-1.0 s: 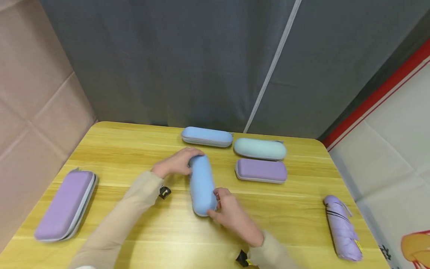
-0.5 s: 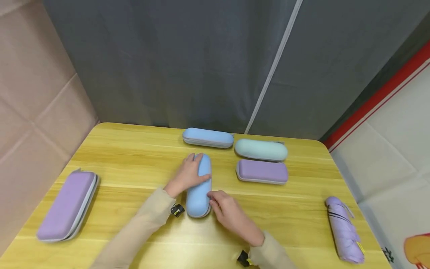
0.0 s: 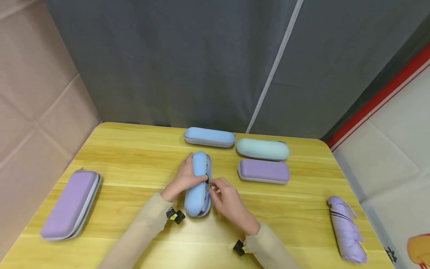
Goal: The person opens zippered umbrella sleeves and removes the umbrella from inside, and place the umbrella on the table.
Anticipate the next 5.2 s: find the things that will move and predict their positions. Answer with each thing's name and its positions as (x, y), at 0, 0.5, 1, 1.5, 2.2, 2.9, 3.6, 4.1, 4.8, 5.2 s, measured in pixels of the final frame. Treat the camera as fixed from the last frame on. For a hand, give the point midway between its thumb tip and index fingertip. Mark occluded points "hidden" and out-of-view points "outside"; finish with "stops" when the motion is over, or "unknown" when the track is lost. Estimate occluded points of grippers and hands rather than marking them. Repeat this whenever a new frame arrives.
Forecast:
light blue umbrella case with grey base: (198, 185) (197, 185) (196, 186) (196, 186) (191, 185) (138, 191) (113, 194) (105, 194) (101, 193) (98, 193)
folded blue and black umbrella: hidden (203, 187) (203, 188) (206, 187) (208, 179) (255, 193) (310, 212) (325, 218) (322, 218) (318, 217)
left hand: (198, 164) (191, 165) (190, 169) (190, 171) (186, 172) (129, 177) (108, 179) (102, 181) (99, 183) (115, 171)
right hand: (209, 188) (202, 178) (201, 177) (201, 178) (208, 167) (257, 180) (314, 200) (328, 205) (322, 204) (311, 196)

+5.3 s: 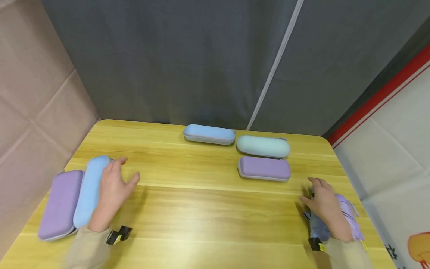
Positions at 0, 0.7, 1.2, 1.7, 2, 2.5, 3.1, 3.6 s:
small purple zippered case: (264, 169) (264, 169) (264, 168) (257, 168) (239, 167) (215, 171) (213, 172) hidden
left hand: (131, 167) (229, 162) (244, 167) (235, 166) (218, 165) (192, 169) (194, 169) unknown
right hand: (306, 190) (285, 172) (286, 172) (277, 172) (261, 171) (238, 173) (238, 162) unknown

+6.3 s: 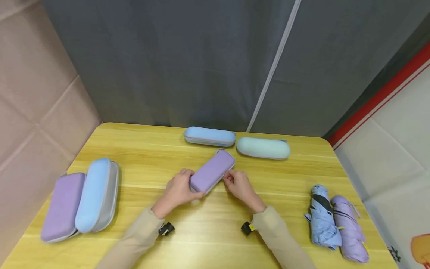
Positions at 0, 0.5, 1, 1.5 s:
left hand: (199, 185) (204, 189) (211, 193) unknown
right hand: (225, 181) (221, 184) (223, 191) unknown

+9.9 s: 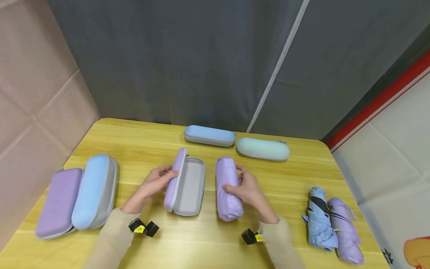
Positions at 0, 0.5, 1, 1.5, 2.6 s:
small purple zippered case: (185, 185) (152, 180) (135, 178) (127, 178) (125, 179)
folded purple umbrella in smooth cover: (228, 189) (279, 198) (298, 207) (304, 209) (305, 208)
left hand: (174, 171) (143, 166) (133, 168) (125, 170) unknown
right hand: (230, 177) (284, 189) (303, 198) (307, 200) unknown

